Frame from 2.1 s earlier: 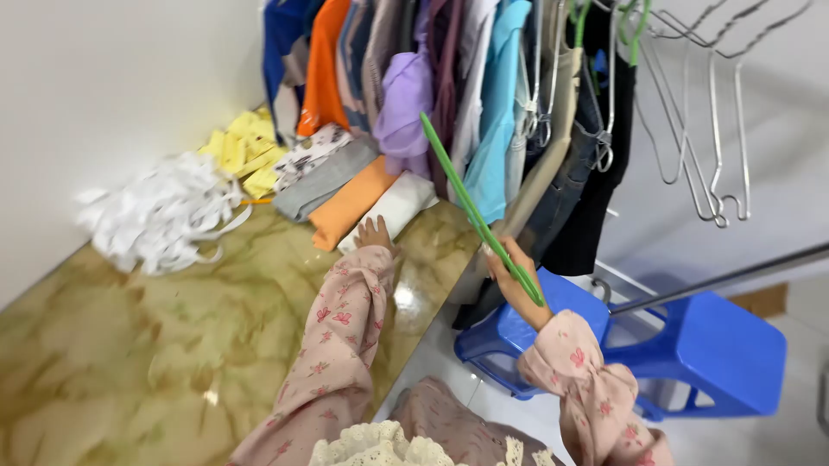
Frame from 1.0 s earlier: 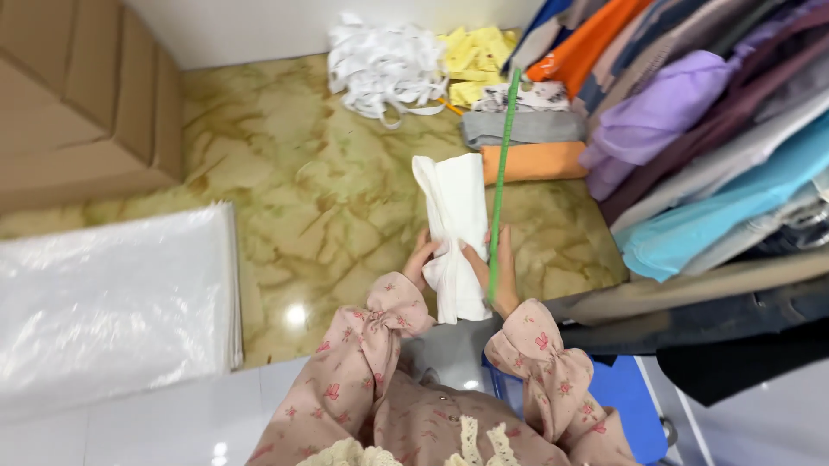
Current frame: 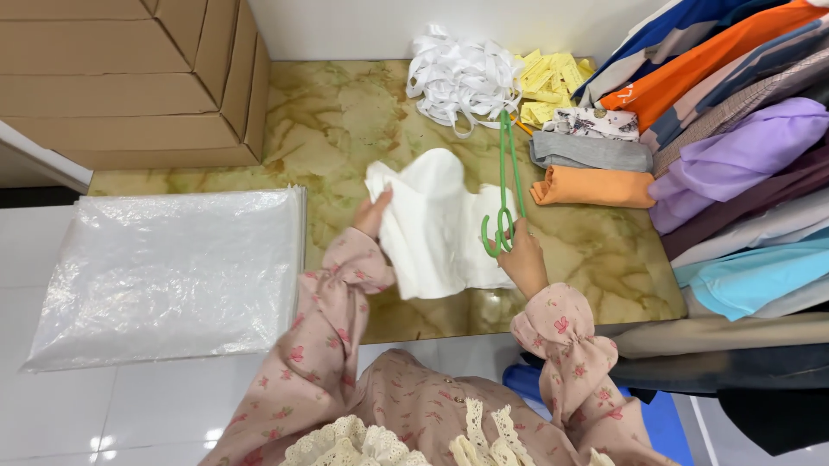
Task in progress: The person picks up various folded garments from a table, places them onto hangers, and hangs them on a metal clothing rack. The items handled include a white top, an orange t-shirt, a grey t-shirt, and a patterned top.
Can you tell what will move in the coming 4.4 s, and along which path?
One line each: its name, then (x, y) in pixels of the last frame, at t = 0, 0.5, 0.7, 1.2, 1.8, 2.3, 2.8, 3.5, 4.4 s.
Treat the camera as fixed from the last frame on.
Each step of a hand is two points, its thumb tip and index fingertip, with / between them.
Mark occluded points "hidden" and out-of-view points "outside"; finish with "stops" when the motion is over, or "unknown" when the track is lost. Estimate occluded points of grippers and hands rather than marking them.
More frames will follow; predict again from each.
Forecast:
green plastic hanger: (505, 197) (515, 234) (525, 220) (559, 236) (586, 264) (609, 280) (680, 355) outside outside
white top: (440, 230) (418, 247) (418, 254) (389, 255) (403, 244) (431, 252) (494, 319) outside outside
left hand: (394, 185)/(389, 191) (302, 231)/(287, 213) (343, 230)/(321, 208) (514, 266)/(486, 245) (535, 264)/(538, 256) (522, 254)/(530, 274) (641, 395)/(647, 395) outside/(663, 456) (602, 370)/(602, 358)
right hand: (486, 240)/(508, 237) (495, 258)/(511, 250) (521, 249)/(528, 249) (549, 279)/(568, 277) (543, 260)/(566, 252) (557, 283)/(588, 296) (626, 405)/(662, 397) outside outside

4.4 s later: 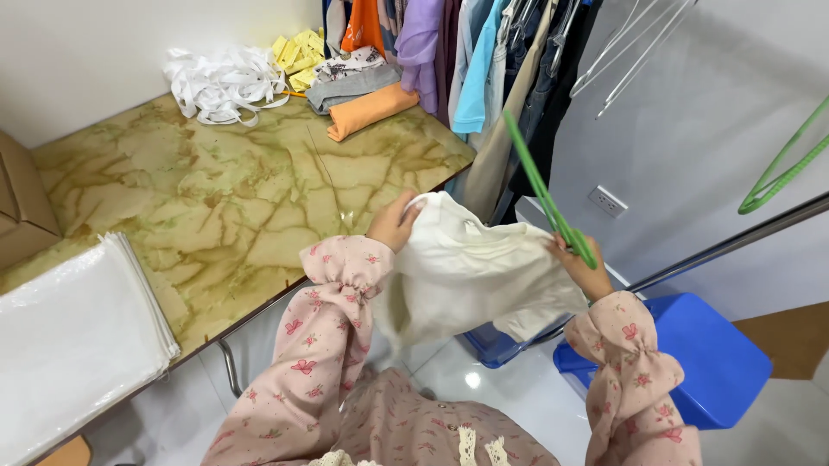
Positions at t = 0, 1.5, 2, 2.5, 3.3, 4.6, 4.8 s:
green plastic hanger: (551, 207) (468, 205) (466, 202) (464, 218) (479, 206) (444, 203) (460, 214)
white top: (473, 272) (432, 264) (421, 276) (430, 293) (460, 279) (451, 278) (450, 290)
left hand: (420, 206)/(421, 201) (390, 179)/(396, 170) (383, 219)/(377, 209) (393, 266)/(397, 257) (398, 191)/(401, 197) (346, 208)/(355, 207) (369, 210)/(375, 212)
right hand: (545, 243)/(561, 249) (494, 219)/(499, 246) (516, 187)/(521, 207) (501, 181)/(509, 198) (509, 202)/(518, 220) (499, 210)/(500, 208) (511, 205)/(496, 208)

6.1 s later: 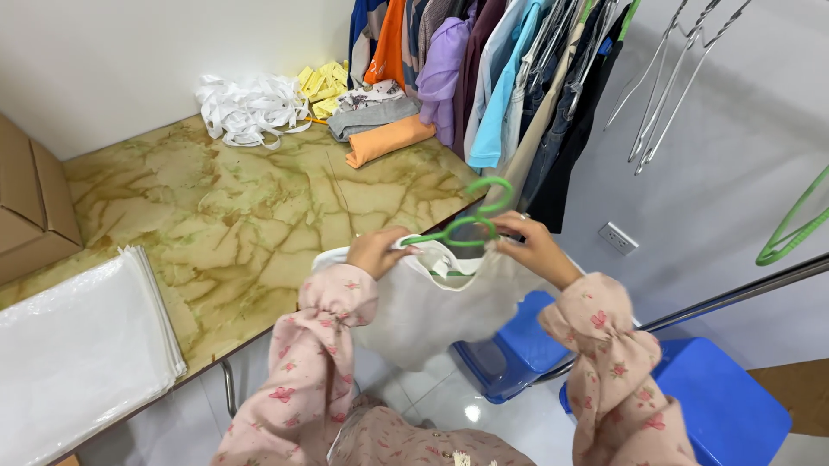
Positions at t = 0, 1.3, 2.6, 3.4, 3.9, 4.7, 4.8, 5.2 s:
green plastic hanger: (466, 237) (535, 227) (630, 84) (661, 16) (652, 49) (641, 28) stops
white top: (440, 304) (519, 305) (568, 208) (590, 146) (584, 166) (590, 149) (580, 151) (580, 151)
left hand: (414, 250)/(411, 242) (471, 240)/(466, 216) (604, 121)/(602, 125) (638, 39)/(630, 74) (601, 93)/(596, 111) (593, 112)/(590, 119) (586, 108)/(591, 113) (505, 145)/(517, 151)
right hand: (488, 242)/(483, 223) (601, 279)/(586, 266) (611, 121)/(625, 100) (633, 62)/(652, 39) (627, 93)/(634, 85) (601, 125)/(627, 95) (601, 128)/(626, 105) (579, 178)/(583, 173)

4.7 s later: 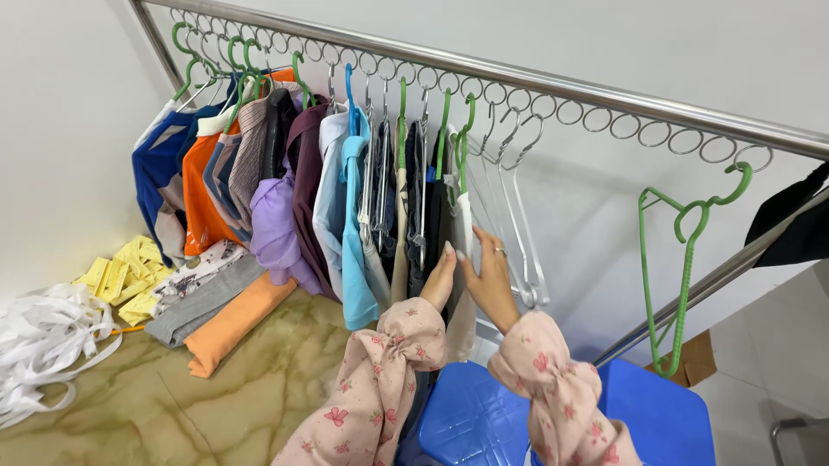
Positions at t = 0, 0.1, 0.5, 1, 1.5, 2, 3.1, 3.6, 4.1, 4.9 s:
orange printed t-shirt: (238, 324) (238, 324) (238, 324) (238, 324) (238, 324) (222, 315) (161, 419) outside outside outside
left hand: (449, 246)/(448, 242) (442, 250)/(447, 244) (376, 323)/(392, 322) (266, 413)/(283, 408) (52, 447)/(69, 440) (70, 465)/(89, 458) (252, 429)/(213, 407) outside outside (283, 433)/(315, 443)
right hand: (462, 260)/(473, 227) (465, 270)/(478, 241) (470, 336)/(470, 323) (354, 398)/(359, 389) (254, 331)/(269, 338) (245, 330)/(259, 335) (251, 360)/(241, 376) (277, 395)/(285, 418) (304, 396)/(302, 405) (349, 389)/(333, 373)

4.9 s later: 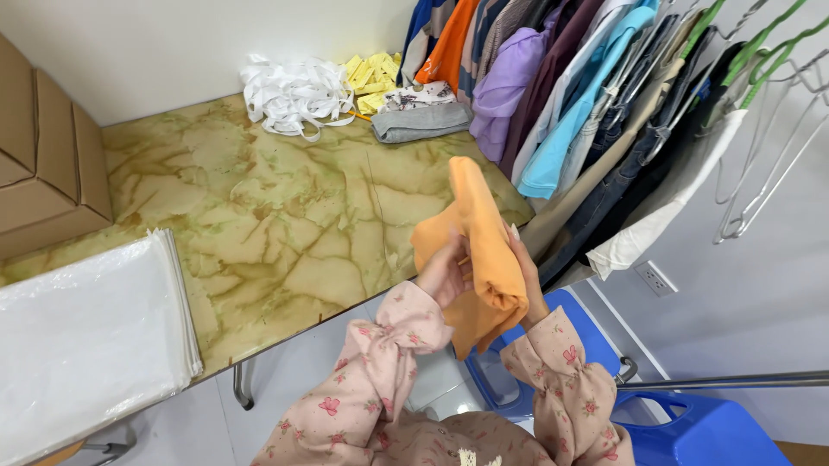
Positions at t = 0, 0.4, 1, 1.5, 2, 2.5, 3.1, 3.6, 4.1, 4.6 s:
orange printed t-shirt: (479, 259) (494, 262) (563, 299) (567, 317) (550, 298) (505, 298) (534, 287) (519, 287) (497, 288) (527, 294)
left hand: (459, 231)/(473, 253) (518, 262)/(505, 252) (572, 284)/(576, 286) (542, 262)/(548, 275) (508, 252)/(533, 257) (465, 260)/(484, 257) (506, 263)/(535, 253) (526, 290)/(511, 266) (490, 266)/(492, 275) (441, 195)/(449, 199)
right hand: (513, 236)/(500, 222) (538, 239)/(522, 221) (578, 262)/(560, 244) (578, 291)/(568, 270) (533, 291)/(534, 253) (542, 281)/(514, 265) (493, 308)/(507, 268) (526, 268)/(515, 271) (480, 287)/(484, 306) (632, 252)/(611, 258)

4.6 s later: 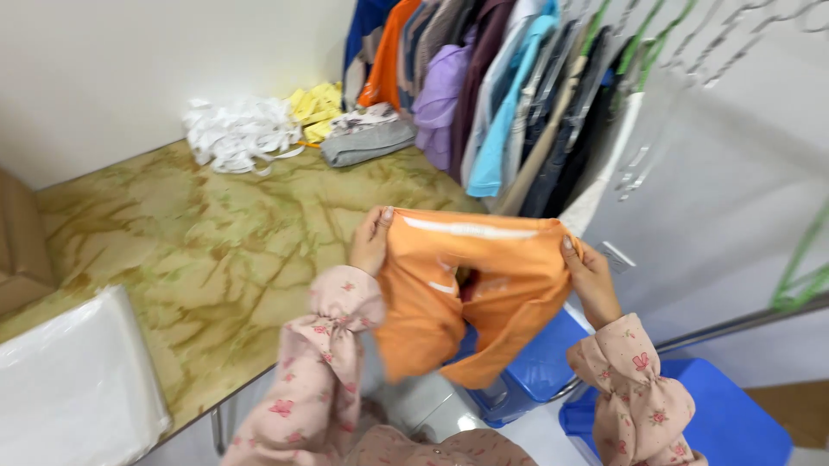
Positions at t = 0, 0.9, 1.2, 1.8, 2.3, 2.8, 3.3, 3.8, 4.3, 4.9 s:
orange printed t-shirt: (469, 287) (514, 240) (507, 228) (507, 219) (518, 235) (520, 247) (513, 250) (510, 244) stops
silver wire hanger: (683, 135) (683, 135) (683, 135) (704, 132) (706, 120) (728, 141) (699, 126) stops
left hand: (387, 209)/(396, 212) (498, 154)/(499, 159) (501, 145)/(504, 151) (485, 140)/(488, 152) (481, 145)/(485, 163) (489, 157)/(493, 176) (492, 153)/(493, 173) (482, 150)/(486, 169) (475, 150)/(481, 170) (476, 152)/(480, 170)
right hand: (565, 235)/(549, 243) (606, 180)/(614, 157) (618, 172)/(643, 166) (658, 146)/(647, 160) (678, 154)/(663, 174) (674, 150)/(668, 168) (665, 147)/(660, 163) (663, 144)/(658, 160) (661, 143)/(654, 160) (653, 149)/(648, 163)

